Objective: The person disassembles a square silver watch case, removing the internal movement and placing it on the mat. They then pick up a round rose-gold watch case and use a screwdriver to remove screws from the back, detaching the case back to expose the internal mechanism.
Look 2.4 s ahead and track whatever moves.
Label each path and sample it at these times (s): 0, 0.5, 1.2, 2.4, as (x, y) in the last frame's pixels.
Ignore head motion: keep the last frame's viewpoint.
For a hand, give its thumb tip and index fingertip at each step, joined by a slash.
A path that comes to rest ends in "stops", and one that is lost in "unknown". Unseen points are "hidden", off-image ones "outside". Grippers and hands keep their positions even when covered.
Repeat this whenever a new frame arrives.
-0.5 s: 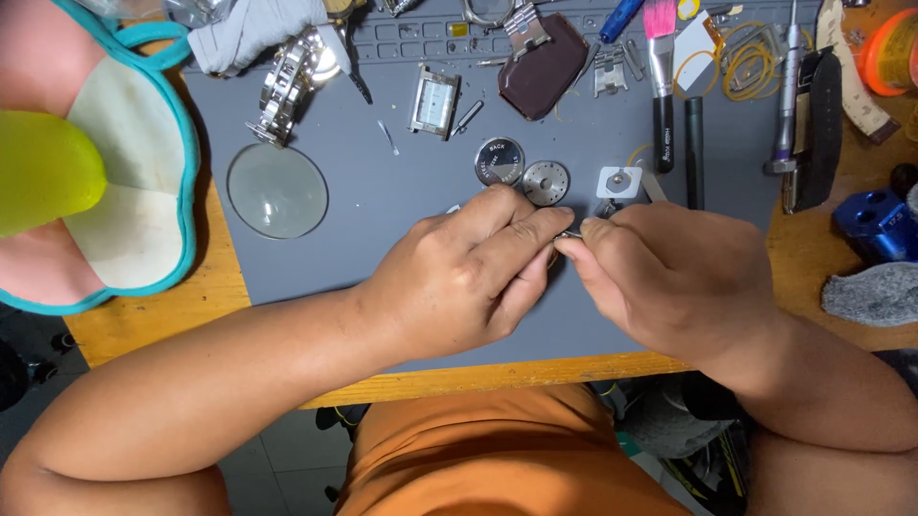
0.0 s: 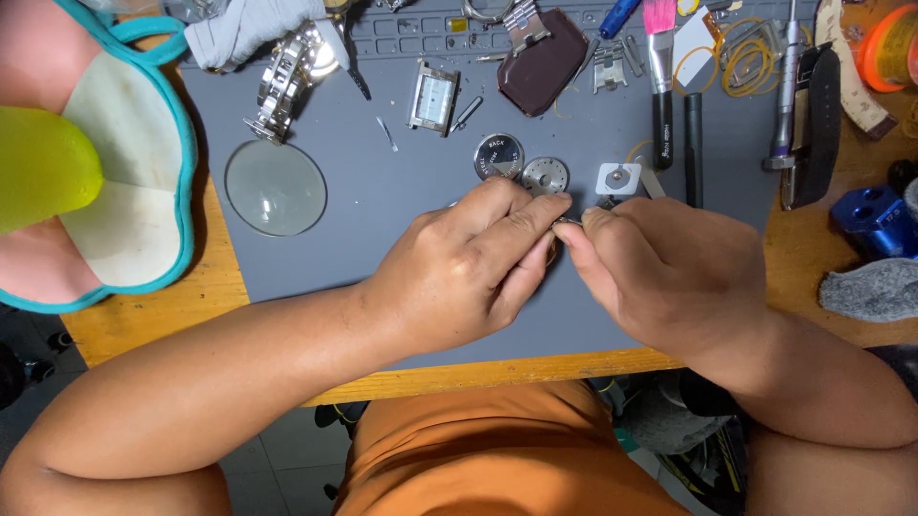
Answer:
round silver watch movement: hidden (547, 204) (545, 169) (556, 193)
thin metal tweezers: (571, 221) (597, 204) (639, 178) (587, 209)
tiny button cell battery: hidden (590, 188) (621, 128) (621, 128)
left hand: (547, 246)/(564, 198) (537, 219)/(562, 180) (543, 188)/(567, 131) (547, 205)/(581, 159)
right hand: (570, 228)/(610, 244) (606, 198)/(624, 217) (650, 184)/(630, 163) (600, 228)/(600, 209)

